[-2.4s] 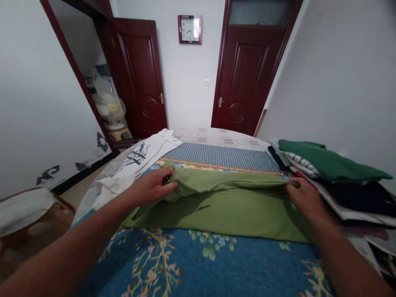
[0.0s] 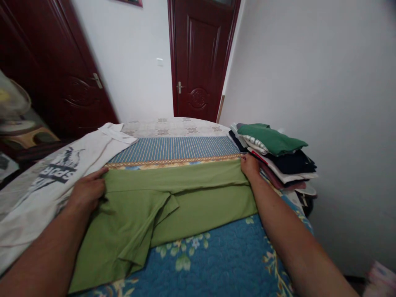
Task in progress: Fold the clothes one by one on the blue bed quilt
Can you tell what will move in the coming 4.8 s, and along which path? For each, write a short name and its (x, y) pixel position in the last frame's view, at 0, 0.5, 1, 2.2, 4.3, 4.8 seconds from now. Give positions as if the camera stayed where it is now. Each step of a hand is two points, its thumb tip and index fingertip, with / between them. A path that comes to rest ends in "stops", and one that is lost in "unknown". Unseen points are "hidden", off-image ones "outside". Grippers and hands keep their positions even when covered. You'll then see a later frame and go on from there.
olive green T-shirt: (173, 203) (182, 200) (187, 200) (188, 210) (193, 201) (196, 200)
left hand: (107, 183)/(106, 170) (116, 186)/(116, 173) (123, 207)/(121, 192) (104, 214)/(122, 194) (105, 198)/(104, 184) (99, 194)/(102, 188)
right hand: (243, 159)/(242, 158) (229, 164)/(228, 160) (232, 174)/(233, 168) (160, 261)/(150, 270) (159, 187)/(169, 169) (165, 179)/(165, 171)

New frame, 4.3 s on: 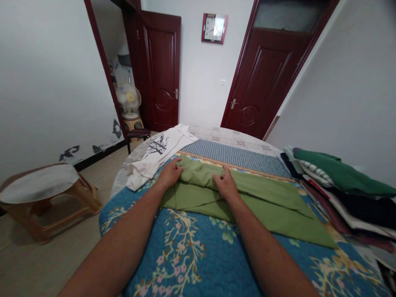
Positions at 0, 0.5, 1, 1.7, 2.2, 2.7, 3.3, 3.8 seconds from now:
olive green T-shirt: (238, 196) (240, 198) (240, 198) (239, 197) (239, 197) (238, 197) (232, 194) (222, 192)
left hand: (182, 169)/(181, 160) (179, 165)/(179, 163) (183, 166)/(183, 159) (183, 169)/(186, 159) (200, 175)/(204, 168) (205, 178)/(196, 166) (194, 171)/(190, 165) (203, 177)/(201, 168)
right hand: (215, 175)/(222, 165) (219, 172)/(218, 166) (221, 176)/(217, 169) (221, 179)/(218, 172) (219, 179)/(218, 174) (215, 177)/(213, 168) (210, 178)/(217, 171) (211, 177)/(221, 170)

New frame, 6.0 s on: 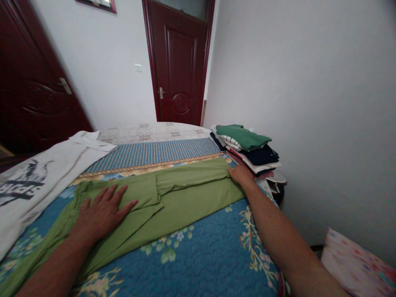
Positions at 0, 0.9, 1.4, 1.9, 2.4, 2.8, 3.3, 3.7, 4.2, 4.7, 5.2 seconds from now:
olive green T-shirt: (158, 206) (156, 204) (152, 206) (144, 208) (141, 210) (131, 211) (132, 210) (132, 210) (138, 210) (145, 207) (138, 207)
left hand: (131, 202)/(126, 187) (135, 201)/(128, 187) (136, 201)/(127, 188) (136, 201)/(128, 187) (137, 200)/(138, 183) (183, 227)/(189, 210) (184, 224)/(187, 222) (187, 233)/(187, 226) (174, 200)/(173, 190) (178, 187)/(176, 194) (172, 190)/(168, 181)
right hand: (228, 168)/(235, 170) (230, 170)/(228, 171) (193, 178)/(193, 176) (181, 185)/(183, 182) (187, 174)/(184, 175) (180, 187)/(180, 177) (187, 175)/(193, 168) (184, 175)/(191, 166) (189, 171)/(190, 167) (203, 166)/(196, 162) (200, 168)/(194, 164)

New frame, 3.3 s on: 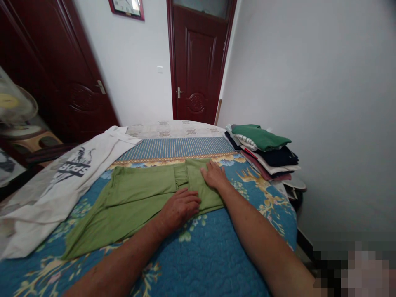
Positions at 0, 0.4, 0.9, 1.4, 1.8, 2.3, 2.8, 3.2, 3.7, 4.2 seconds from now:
olive green T-shirt: (155, 194) (155, 194) (158, 195) (165, 193) (159, 193) (158, 193) (156, 195) (155, 195) (167, 195) (163, 196)
left hand: (199, 212)/(201, 210) (202, 219)/(201, 214) (190, 189)/(189, 181) (193, 179)/(191, 185) (189, 182)/(185, 173) (199, 196)/(198, 181) (196, 195)/(195, 181) (197, 197)/(198, 183) (160, 195)/(165, 191) (149, 192)/(154, 190)
right hand: (202, 169)/(207, 163) (199, 169)/(205, 162) (203, 166)/(204, 162) (217, 162)/(210, 158) (214, 164)/(208, 160) (200, 171)/(202, 164) (204, 173)/(207, 165) (213, 200)/(216, 185) (219, 180)/(219, 182) (208, 170)/(209, 173)

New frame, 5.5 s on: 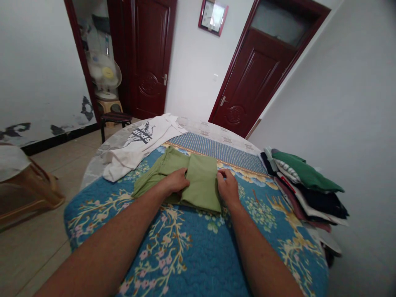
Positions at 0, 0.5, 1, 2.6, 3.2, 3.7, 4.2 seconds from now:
olive green T-shirt: (189, 180) (182, 176) (180, 180) (186, 180) (208, 187) (219, 188) (195, 187)
left hand: (190, 185)/(194, 176) (196, 183)/(200, 173) (197, 184)/(195, 170) (160, 165)/(155, 168) (184, 175)/(183, 177) (194, 177)/(192, 179) unknown
right hand: (220, 173)/(217, 173) (199, 183)/(204, 172) (200, 167)/(207, 164) (215, 178)/(214, 181) (232, 179)/(231, 179) unknown

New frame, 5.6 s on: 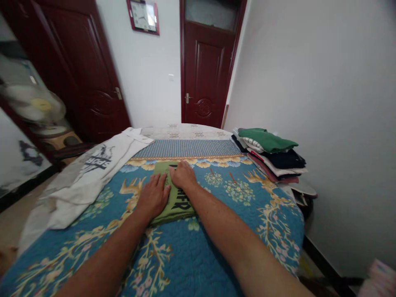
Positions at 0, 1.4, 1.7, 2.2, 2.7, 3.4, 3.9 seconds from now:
olive green T-shirt: (173, 195) (174, 186) (174, 186) (177, 183) (184, 201) (187, 208) (186, 185)
left hand: (168, 186)/(166, 175) (187, 219)/(180, 191) (172, 210)/(175, 188) (159, 186)/(167, 180) (144, 178)/(168, 181) (183, 197)/(187, 191) (173, 179)/(176, 172)
right hand: (170, 168)/(179, 163) (182, 191)/(186, 177) (182, 190)/(183, 175) (207, 170)/(200, 171) (211, 174)/(206, 173) (212, 180)/(207, 170) (213, 165)/(205, 167)

